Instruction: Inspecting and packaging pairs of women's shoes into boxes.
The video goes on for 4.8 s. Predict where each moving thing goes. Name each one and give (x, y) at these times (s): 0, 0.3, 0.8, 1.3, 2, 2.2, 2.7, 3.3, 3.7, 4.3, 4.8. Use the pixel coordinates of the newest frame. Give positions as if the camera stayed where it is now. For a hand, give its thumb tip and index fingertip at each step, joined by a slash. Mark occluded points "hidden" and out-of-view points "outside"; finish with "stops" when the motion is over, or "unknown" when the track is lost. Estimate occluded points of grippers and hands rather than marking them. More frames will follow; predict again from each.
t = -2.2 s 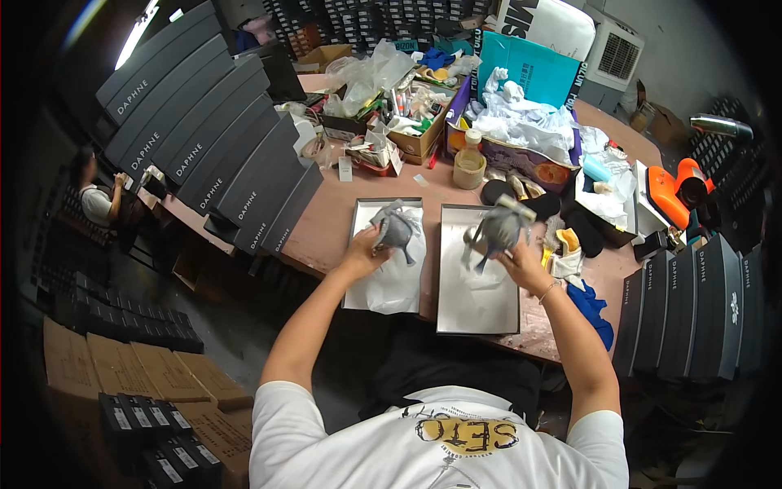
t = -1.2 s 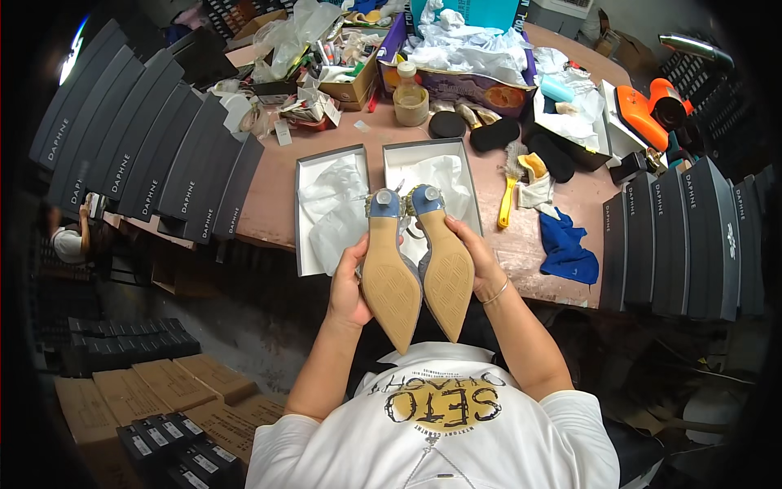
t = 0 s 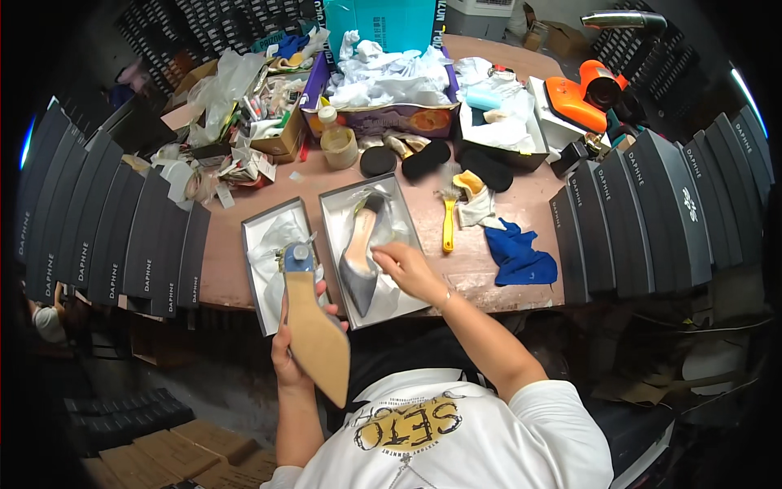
grey pointed high-heel shoe: (312, 328) (322, 318) (360, 277) (344, 318) (318, 313) (326, 312) (320, 303) (290, 220) (274, 254) stops
grey pointed high-heel shoe: (360, 253) (360, 253) (360, 253) (360, 253) (360, 253) (360, 253) (360, 253) (360, 253) (360, 239) (347, 322) (352, 313)
yellowish-white cleaning pad: (468, 185) (470, 184) (449, 218) (341, 285) (360, 298) (364, 301) (411, 317) (432, 291) (452, 299) hidden hidden
left hand: (280, 326)/(301, 280) (288, 309)/(317, 277) (330, 258)/(345, 235) (307, 307)/(318, 279) (288, 306)/(311, 284) (289, 304)/(319, 282) (284, 287)/(322, 274) (327, 249)/(312, 222) (346, 219)/(350, 206) (323, 274)/(355, 250) (352, 267)/(376, 261)
right hand: (380, 255)/(381, 253) (471, 208)/(477, 202) (454, 201)/(446, 195) (329, 313)/(346, 312) (317, 322)/(330, 315) (348, 275)/(349, 281) (404, 311)/(400, 303) (421, 274)/(423, 277) (444, 278)/(442, 280) (354, 328)/(363, 323) (409, 240)/(416, 199)

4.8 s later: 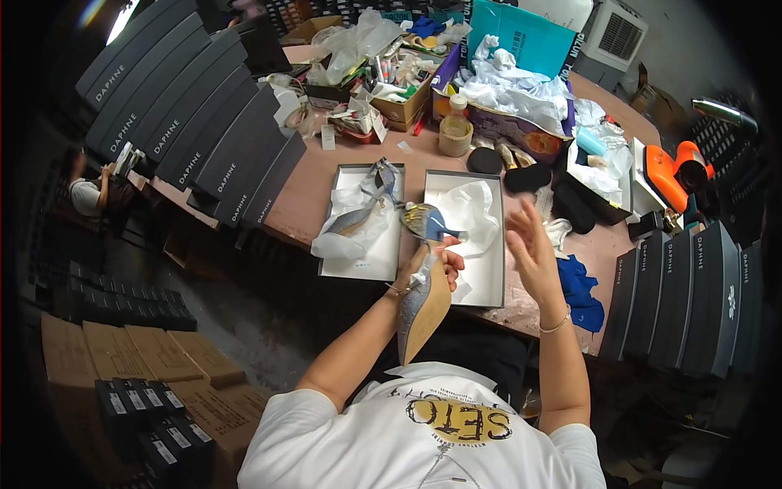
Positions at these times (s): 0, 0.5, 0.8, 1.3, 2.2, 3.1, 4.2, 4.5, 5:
grey pointed high-heel shoe: (424, 284) (442, 288) (396, 289) (445, 286) (545, 285) (553, 332) (498, 331) (500, 315) (496, 325)
white shoe dust bag: (469, 218) (469, 218) (469, 218) (469, 218) (466, 213) (577, 234) (530, 285) (512, 259) (490, 276)
left hand: (442, 241)/(461, 245) (352, 260)/(396, 251) (388, 270)/(407, 268) (432, 271)/(436, 267) (471, 213)/(474, 210) (502, 238)/(519, 216) (466, 269)/(482, 254) (449, 235)/(448, 230) (445, 330)/(451, 321)
right hand: (504, 235)/(519, 203) (498, 258)/(512, 222) (445, 374)/(439, 310) (459, 323)/(445, 299) (533, 321)/(527, 282) (552, 372)/(533, 329) (497, 334)/(487, 302) (491, 320)/(491, 296) (490, 322)/(476, 322)

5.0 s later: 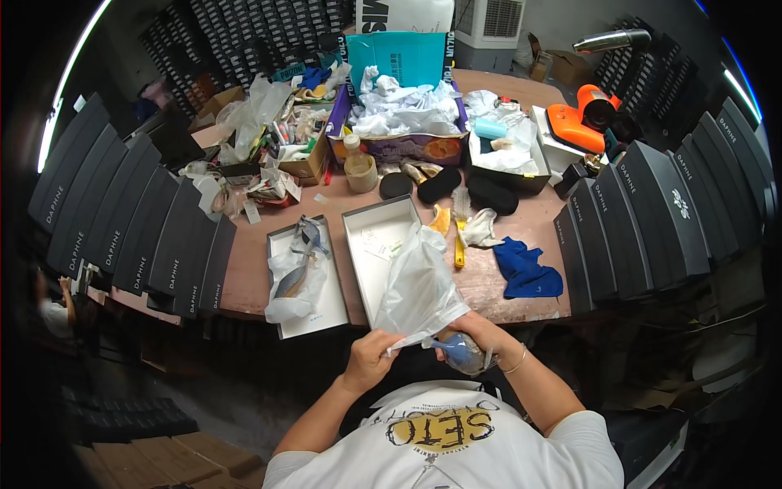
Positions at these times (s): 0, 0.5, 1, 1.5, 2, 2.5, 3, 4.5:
grey pointed high-heel shoe: (299, 263) (299, 263) (299, 263) (299, 263) (304, 254) (362, 336) (435, 279) (384, 303)
grey pointed high-heel shoe: (445, 328) (437, 333) (465, 309) (485, 285) hidden hidden hidden hidden
white shoe dust bag: (419, 287) (419, 291) (454, 285) (480, 267) (502, 262) stops
white shoe dust bag: (293, 300) (293, 300) (293, 300) (293, 300) (293, 300) (293, 300) (312, 279) (336, 272)
left hand: (405, 348)/(406, 339) (425, 354)/(423, 347) (470, 395)/(476, 381) (477, 345)/(473, 325) (310, 274)/(302, 270) (368, 354)/(379, 335) (293, 251)/(289, 250) (327, 276)/(329, 260)
right hand: (443, 327)/(431, 332) (442, 314)/(428, 312) (446, 304)/(445, 294) (477, 301)/(477, 279) (475, 351)/(466, 332) (424, 370)/(381, 332) (459, 327)/(443, 298) (417, 301)/(381, 298)

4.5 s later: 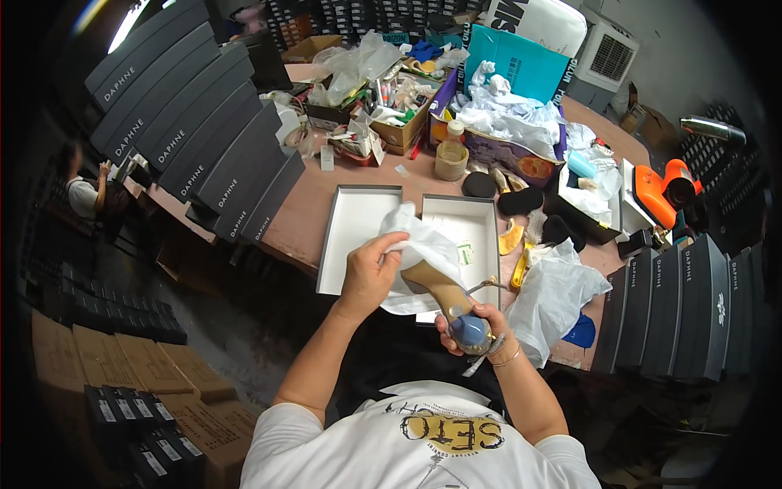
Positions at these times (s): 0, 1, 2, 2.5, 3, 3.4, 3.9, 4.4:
grey pointed high-heel shoe: (448, 300) (452, 286) (454, 293) (385, 264) (460, 245) hidden hidden hidden
white shoe dust bag: (552, 300) (552, 300) (552, 300) (552, 300) (552, 300) (552, 300) (539, 281) (479, 263)
white shoe dust bag: (418, 254) (458, 277) (467, 272) (409, 257) (501, 247) (519, 292) (519, 292) hidden
left hand: (397, 252)/(404, 236) (446, 362)/(457, 349) (431, 342)/(433, 324) (361, 283)/(372, 273) (421, 305)/(408, 274) (437, 311)/(438, 295) (528, 255)/(545, 272) (443, 251)/(454, 249)
right hand: (475, 307)/(438, 291) (455, 271)/(437, 256) (445, 296)/(435, 273) (387, 323)/(383, 292) (454, 265)/(457, 249) (521, 362)/(564, 327) (553, 311)/(545, 304) (506, 316)/(502, 306)

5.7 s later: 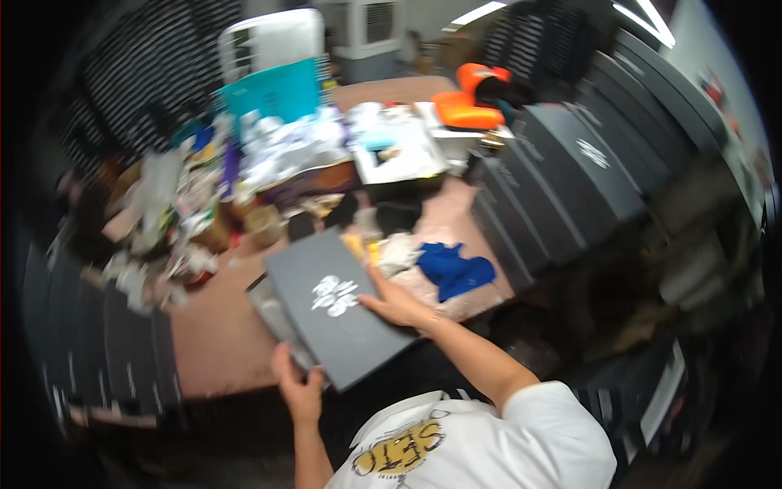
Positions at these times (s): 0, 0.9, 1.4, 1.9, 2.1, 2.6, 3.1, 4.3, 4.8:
dark grey shoebox base: (283, 328) (316, 328) (389, 258) (582, 145) hidden hidden hidden hidden hidden
dark grey shoebox lid: (336, 306) (298, 309) (381, 246) (600, 145) hidden hidden hidden hidden hidden
dark grey shoebox base: hidden hidden hidden hidden hidden hidden hidden (336, 357) (367, 367)
dark grey shoebox lid: hidden hidden hidden hidden hidden hidden hidden (296, 316) (341, 301)
left hand: (301, 362)/(288, 345) (266, 319)/(279, 316) (305, 305)/(325, 269) (269, 361)/(249, 348) (172, 407)/(170, 411) (159, 405)/(170, 392) (170, 399)/(181, 385) (266, 355)/(267, 337) (301, 340)/(302, 331)
right hand: (357, 298)/(368, 260) (329, 298)/(340, 303) (455, 285)/(452, 238) (593, 130)/(587, 102) (472, 116)/(435, 81) unknown

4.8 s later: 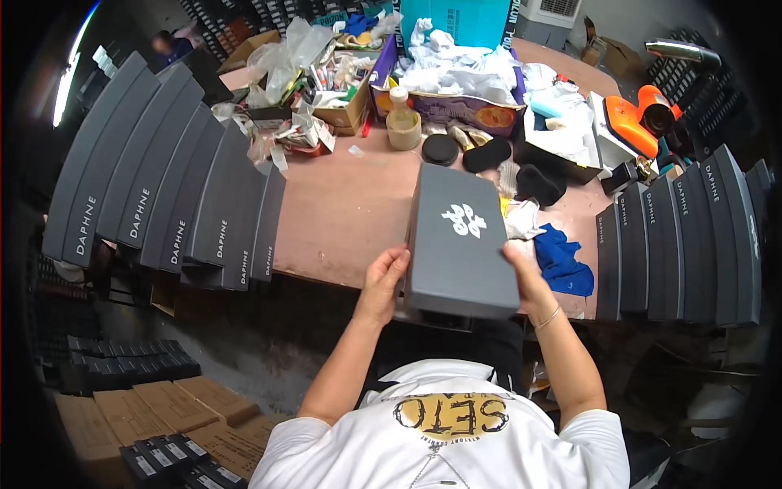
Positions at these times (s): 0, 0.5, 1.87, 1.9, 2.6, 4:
dark grey shoebox base: (450, 315) (444, 247) stops
dark grey shoebox lid: (461, 238) (346, 241) stops
black pointed ankle-strap shoe: hidden (432, 283) (417, 342) (414, 339) (420, 309) (406, 313)
crumpled white paper stuffing: hidden hidden (418, 315) (422, 316) (445, 305) (398, 283)
left hand: (397, 258)/(400, 249) (356, 275)/(341, 250) (388, 314)/(416, 314) (385, 317)/(411, 315) (423, 309)/(414, 284) (383, 299)/(419, 303)
right hand: (500, 250)/(485, 251) (441, 263)/(448, 225) (433, 313)/(430, 303) (435, 316)/(434, 307) (457, 303)/(450, 293) (408, 289)/(408, 277)

